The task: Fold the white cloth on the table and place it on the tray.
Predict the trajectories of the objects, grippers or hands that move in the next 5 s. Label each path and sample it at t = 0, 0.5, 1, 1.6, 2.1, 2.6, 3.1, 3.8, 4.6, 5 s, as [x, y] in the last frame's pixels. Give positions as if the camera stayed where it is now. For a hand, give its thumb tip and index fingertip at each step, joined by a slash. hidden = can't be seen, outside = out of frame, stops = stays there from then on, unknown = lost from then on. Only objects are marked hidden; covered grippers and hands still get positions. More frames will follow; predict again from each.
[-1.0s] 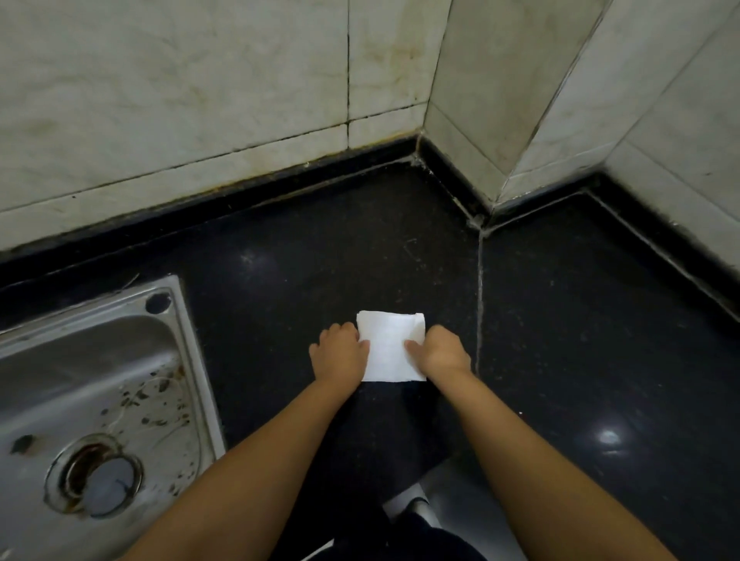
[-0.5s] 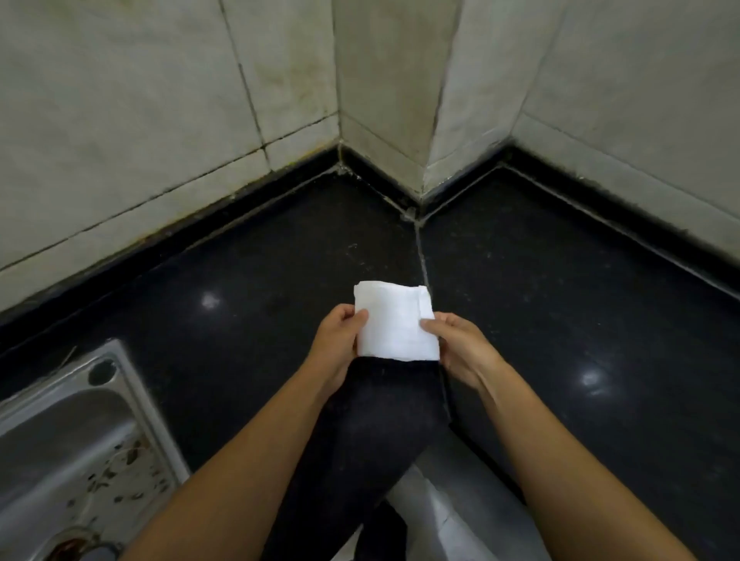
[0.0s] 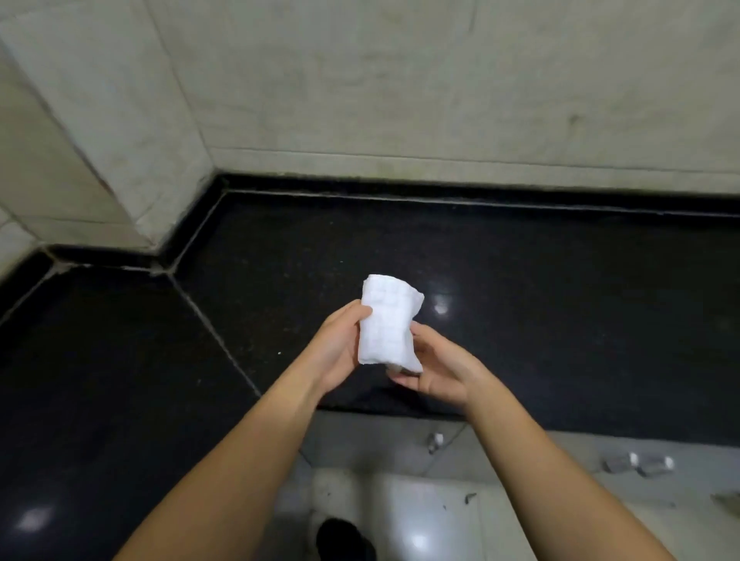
folded white cloth: [390, 323] outside outside outside outside outside outside outside stops
left hand: [371, 311]/[389, 306] outside outside outside outside outside outside outside outside outside
right hand: [397, 326]/[383, 333] outside outside outside outside outside outside outside outside outside

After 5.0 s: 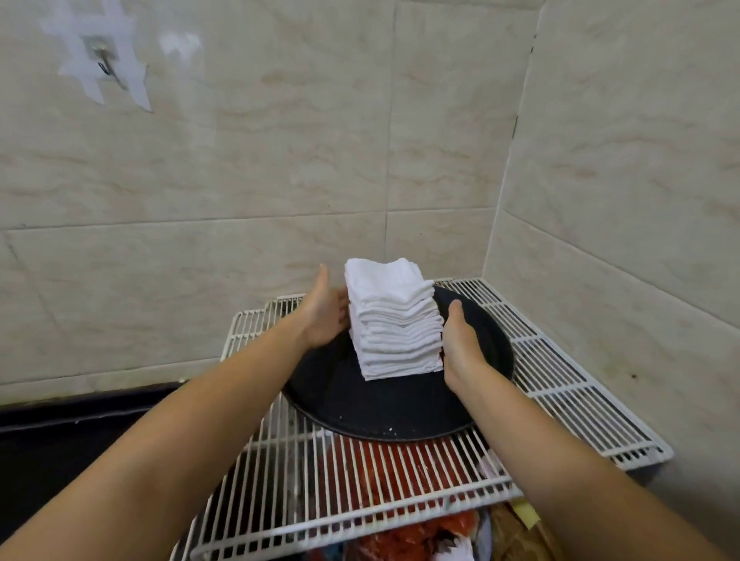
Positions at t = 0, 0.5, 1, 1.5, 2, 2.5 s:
left hand: [326, 267]/[366, 293] [388, 251]/[404, 291] [397, 255]/[416, 303] [387, 265]/[407, 307] [332, 274]/[349, 293] [344, 289]/[379, 304]
right hand: [452, 298]/[432, 311] [455, 330]/[485, 337] [450, 322]/[480, 330] [425, 330]/[457, 337] [479, 278]/[453, 291] [431, 285]/[392, 303]

